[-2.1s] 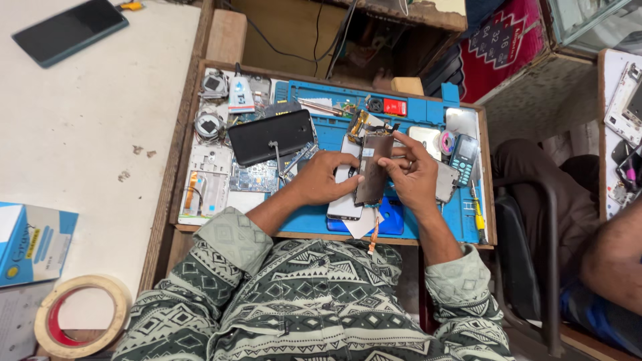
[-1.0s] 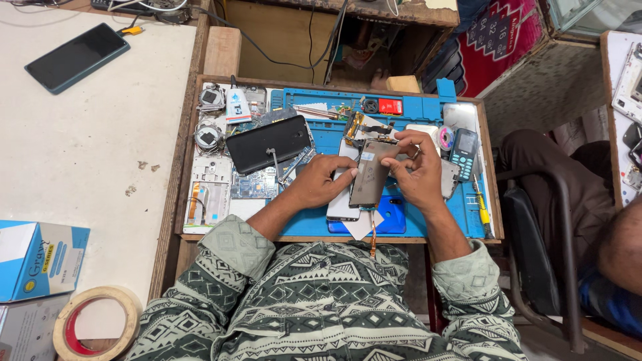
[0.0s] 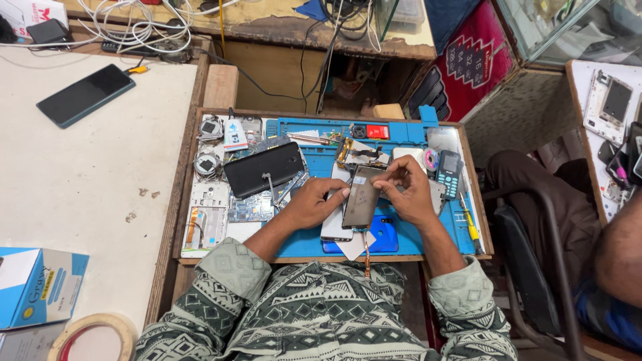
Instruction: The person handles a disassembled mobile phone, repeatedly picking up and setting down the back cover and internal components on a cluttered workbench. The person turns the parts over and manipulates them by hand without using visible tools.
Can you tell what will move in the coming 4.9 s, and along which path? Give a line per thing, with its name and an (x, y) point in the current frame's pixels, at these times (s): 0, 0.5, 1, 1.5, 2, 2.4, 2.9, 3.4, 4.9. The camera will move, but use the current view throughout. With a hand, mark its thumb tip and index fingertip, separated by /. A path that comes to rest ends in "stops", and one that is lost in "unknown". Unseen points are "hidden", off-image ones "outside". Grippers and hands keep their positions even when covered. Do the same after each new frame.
phone display panel with flex cable: (362, 197) (363, 199) (363, 201) (363, 202) (365, 203) (366, 207) (366, 212) (364, 210) (352, 192)
reflective backlight sheet: (363, 197) (365, 199) (363, 201) (363, 202) (366, 203) (367, 207) (369, 213) (368, 211) (364, 199)
left hand: (348, 192)/(349, 194) (349, 195)/(348, 194) (349, 197)/(347, 198) (351, 196)/(350, 196) (350, 195)/(350, 198) (352, 197)/(352, 196) (356, 199)/(354, 200) (355, 190)/(350, 199) (359, 232)/(359, 201)
right hand: (377, 183)/(390, 171) (373, 186)/(376, 167) (372, 186)/(377, 169) (372, 188)/(371, 168) (369, 195)/(366, 167) (371, 194)/(359, 170) (368, 197)/(368, 175) (368, 196)/(370, 174) (365, 198)/(372, 186)

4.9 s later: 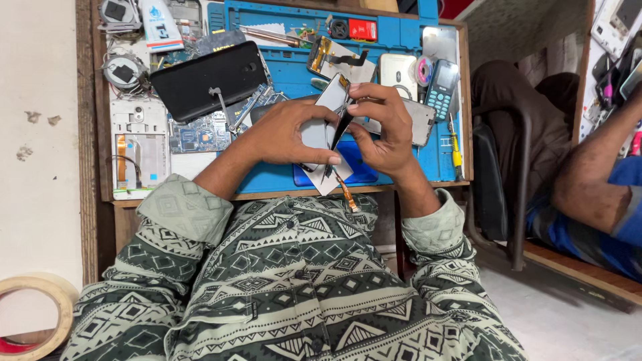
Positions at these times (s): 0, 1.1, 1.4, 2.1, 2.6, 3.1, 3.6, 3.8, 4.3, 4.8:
phone display panel with flex cable: (327, 115) (334, 91) (335, 83) (329, 81) (324, 76) (322, 73) (318, 70) stops
reflective backlight sheet: (342, 124) (363, 106) (370, 114) (357, 109) (350, 107) (350, 105) (345, 102) stops
left hand: (332, 165)/(333, 124) (355, 158)/(335, 103) (359, 158)/(338, 93) (353, 148)/(337, 86) (354, 141)/(328, 86) (353, 142)/(326, 85) (348, 141)/(322, 84) stops
right hand: (344, 125)/(355, 111) (364, 141)/(373, 68) (378, 150)/(386, 69) (370, 148)/(380, 78) (382, 122)/(382, 119) (384, 117)/(380, 117) (382, 121)/(377, 112) (379, 119)/(376, 114) stops

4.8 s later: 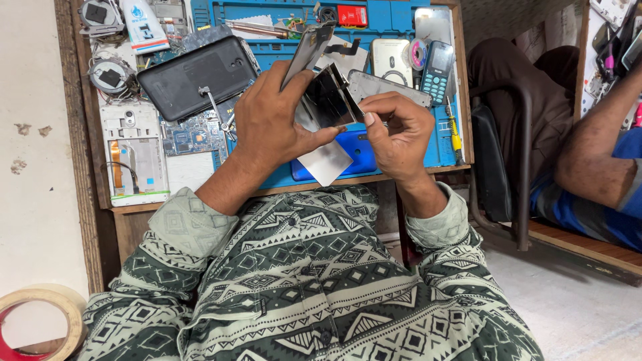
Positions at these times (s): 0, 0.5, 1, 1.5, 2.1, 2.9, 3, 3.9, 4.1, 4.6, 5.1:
phone display panel with flex cable: (306, 60) (308, 57) (307, 56) (323, 68) (323, 72) (330, 88) (330, 88) (326, 77) (319, 72) (320, 76) (293, 60)
reflective backlight sheet: (334, 98) (340, 96) (336, 101) (338, 112) (335, 116) (340, 125) (340, 126) (332, 122) (327, 120) (330, 118) (336, 112)
left hand: (337, 134)/(310, 76) (338, 133)/(312, 73) (330, 133)/(310, 74) (322, 143)/(315, 85) (320, 145)/(314, 87) (319, 152)/(320, 103) (324, 154)/(318, 103) (341, 160)/(323, 87) (339, 154)/(322, 81) (347, 155)/(324, 85) (310, 115)/(302, 61)
right hand: (367, 113)/(365, 109) (375, 109)/(372, 105) (377, 111)/(374, 102) (377, 127)/(365, 94) (373, 128)/(362, 86) (370, 112)/(367, 99) (377, 113)/(367, 98) (368, 116)/(350, 89) (368, 114)/(349, 86) (362, 112)/(350, 74) (374, 103)/(370, 67)

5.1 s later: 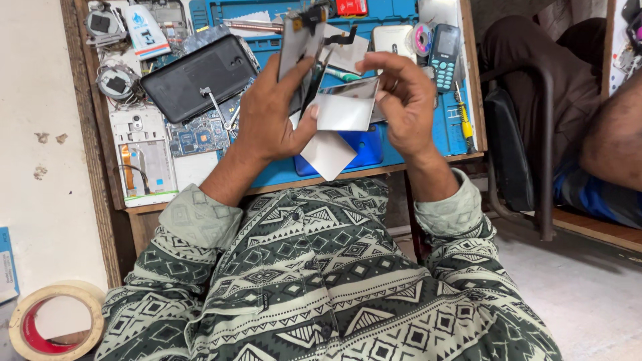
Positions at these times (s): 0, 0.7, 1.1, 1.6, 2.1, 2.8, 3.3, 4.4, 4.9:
phone display panel with flex cable: (299, 58) (224, 65) (209, 67) (237, 66) (241, 66) (262, 89) (260, 89) (263, 96) (263, 87)
reflective backlight sheet: (343, 106) (334, 79) (330, 145) (317, 144) (362, 143) (347, 124) (476, 223) (462, 278) (459, 264)
left hand: (317, 110)/(307, 59) (252, 62)/(242, 34) (253, 61)/(242, 51) (260, 72)/(238, 57) (261, 77)/(229, 28) (275, 93)/(248, 25) (271, 97)/(244, 29) (279, 105)/(260, 42) (282, 96)/(262, 41)
right hand: (381, 95)/(374, 60) (374, 97)/(389, 42) (354, 106)/(363, 69) (332, 182)/(332, 127) (367, 174)/(371, 115) (392, 125)/(336, 120) (512, 238)/(479, 187) (495, 214)/(437, 183) (472, 233)/(420, 234)

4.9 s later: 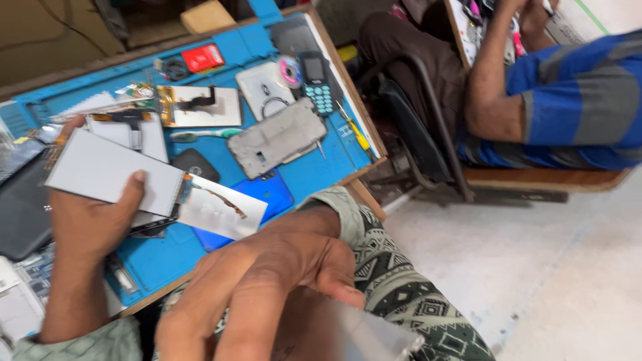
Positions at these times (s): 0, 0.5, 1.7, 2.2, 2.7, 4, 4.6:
phone display panel with flex cable: (115, 172) (127, 167) (135, 160) (116, 169) (121, 174) stops
reflective backlight sheet: (346, 331) (356, 327) (343, 316) (252, 291) (250, 282) (253, 246) (261, 221)
left hand: (146, 173)/(92, 124) (152, 172)/(101, 121) (161, 167)/(115, 118) (139, 172)/(81, 112) (137, 178)/(83, 119) stops
right hand: (360, 278)/(290, 320) (364, 290)/(274, 335) (346, 267)/(270, 340) (305, 259)/(163, 319) (315, 264)/(156, 310) (330, 232)/(169, 236) (327, 216)/(171, 223)

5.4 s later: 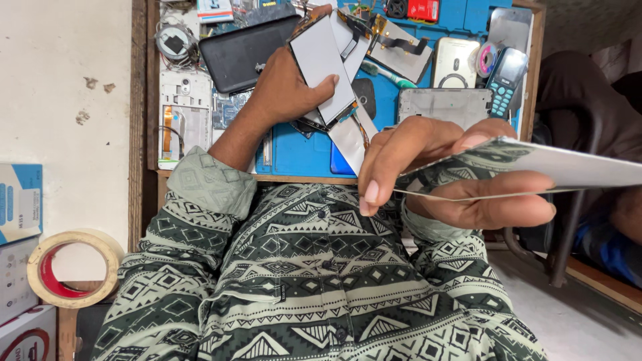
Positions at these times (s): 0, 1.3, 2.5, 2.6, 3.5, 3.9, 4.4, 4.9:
phone display panel with flex cable: (322, 68) (322, 72) (312, 69) (313, 71) (339, 85) (343, 75) (347, 84) (351, 91)
reflective backlight sheet: (517, 168) (432, 87) (535, 57) (530, 57) (376, 96) (365, 84) (353, 86) (354, 92)
left hand: (332, 81)/(324, 10) (330, 82)/(329, 2) (323, 83)/(321, 17) (325, 85)/(323, 17) (351, 73)/(360, 34) (343, 97)/(362, 60) (355, 112)/(359, 40) (369, 109)/(368, 44)
right hand: (557, 207)/(472, 142) (456, 110)/(414, 76) (515, 72)/(559, 55) (510, 70)/(555, 49) (367, 129)/(399, 67) (346, 129)/(381, 77) (334, 134)/(360, 86) (339, 136)/(360, 92)

